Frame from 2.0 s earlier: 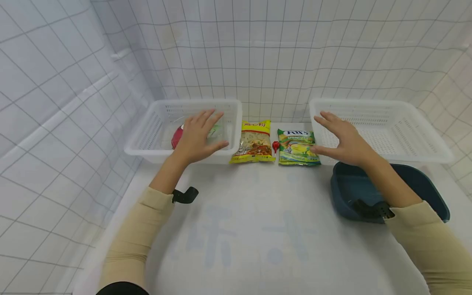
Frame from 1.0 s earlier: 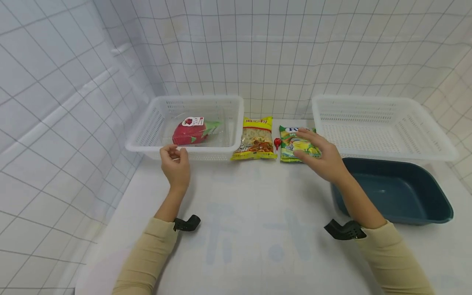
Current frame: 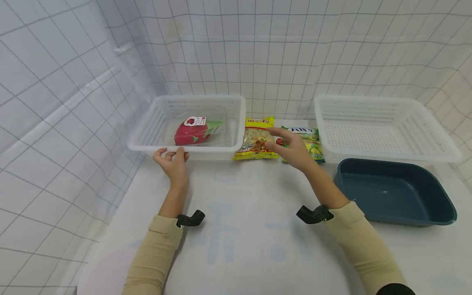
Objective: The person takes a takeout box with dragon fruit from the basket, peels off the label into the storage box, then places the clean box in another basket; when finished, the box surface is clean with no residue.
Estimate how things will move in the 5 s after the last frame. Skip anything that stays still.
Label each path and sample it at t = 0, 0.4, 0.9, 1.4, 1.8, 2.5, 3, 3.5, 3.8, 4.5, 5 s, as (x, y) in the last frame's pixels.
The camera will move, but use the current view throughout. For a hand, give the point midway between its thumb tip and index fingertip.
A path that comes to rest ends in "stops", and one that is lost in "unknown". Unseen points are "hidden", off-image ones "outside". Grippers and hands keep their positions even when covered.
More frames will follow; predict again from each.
clear plastic takeout box with dragon fruit: (200, 129) (200, 129) (200, 129) (200, 129) (200, 129) (195, 131) (192, 131) (191, 131) (192, 131) (194, 124) (198, 117)
white and red fruit label sticker: (195, 121) (195, 121) (195, 121) (195, 121) (195, 121) (191, 122) (187, 122) (186, 122) (188, 122) (189, 115) (194, 108)
right hand: (259, 136) (246, 128) (228, 113) (216, 108) (210, 112) (212, 123) (208, 124) (209, 121) (210, 121) (212, 117) (220, 109)

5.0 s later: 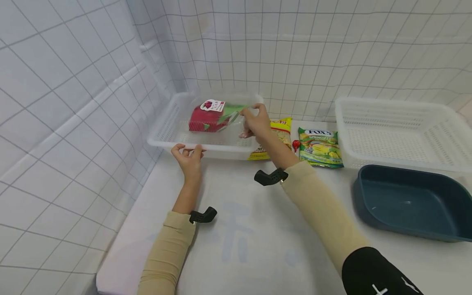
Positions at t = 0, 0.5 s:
clear plastic takeout box with dragon fruit: (216, 116) (225, 107)
white and red fruit label sticker: (212, 106) (223, 96)
right hand: (238, 108) (250, 102)

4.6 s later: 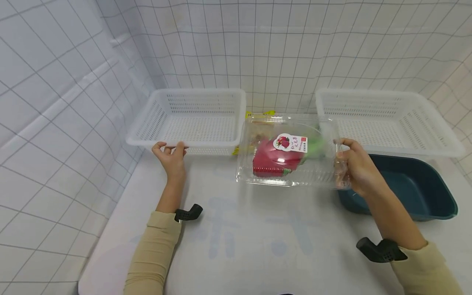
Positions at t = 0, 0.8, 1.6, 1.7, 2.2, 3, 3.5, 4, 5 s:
clear plastic takeout box with dragon fruit: (290, 152) (281, 183) (278, 190) stops
white and red fruit label sticker: (291, 143) (280, 173) (277, 182) stops
left hand: (166, 143) (166, 143) (166, 142) (166, 143) (166, 142) (166, 142) (179, 148) (218, 170) (231, 182)
right hand: (328, 148) (316, 177) (309, 187) (309, 187) (309, 187) (312, 183) (307, 178) (296, 177) (285, 181)

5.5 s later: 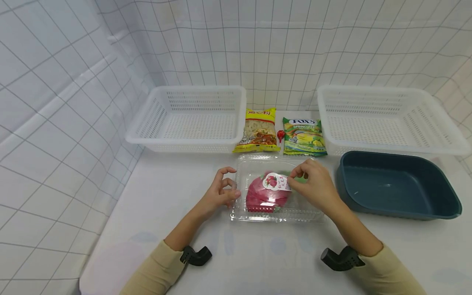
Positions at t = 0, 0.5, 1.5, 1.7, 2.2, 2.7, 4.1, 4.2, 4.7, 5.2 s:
white and red fruit label sticker: (277, 182) (276, 181) (280, 178) (283, 177) (299, 173) (318, 174) (365, 174) (367, 173) (364, 180) (360, 188)
right hand: (283, 180) (282, 177) (285, 169) (288, 167) (305, 165) (325, 165) (372, 167) (374, 167) (371, 174) (360, 180)

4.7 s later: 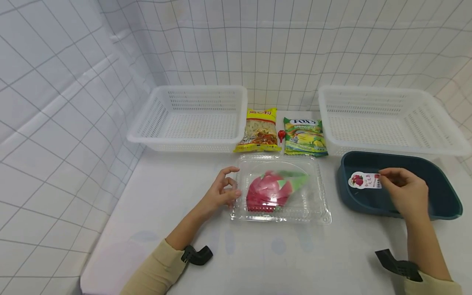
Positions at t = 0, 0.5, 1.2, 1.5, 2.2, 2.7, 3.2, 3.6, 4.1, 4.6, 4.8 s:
clear plastic takeout box with dragon fruit: (280, 189) (280, 189) (280, 189) (280, 189) (280, 189) (280, 189) (280, 189) (279, 189) (280, 182) (288, 158) (295, 150)
white and red fruit label sticker: (364, 180) (361, 189) (358, 192) stops
left hand: (233, 180) (233, 180) (234, 180) (234, 181) (235, 180) (234, 179) (234, 178) (234, 180) (233, 173) (237, 147) (245, 138)
right hand: (372, 174) (360, 180) (362, 179) (367, 176) (391, 159) (405, 150) (409, 147) stops

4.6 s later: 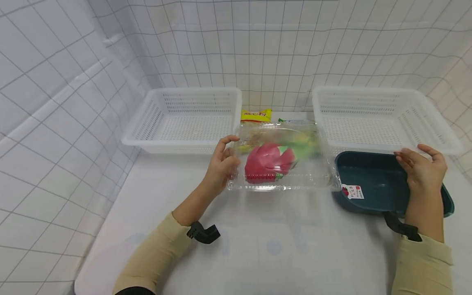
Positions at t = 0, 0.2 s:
clear plastic takeout box with dragon fruit: (282, 158) (289, 151)
left hand: (231, 149) (239, 140)

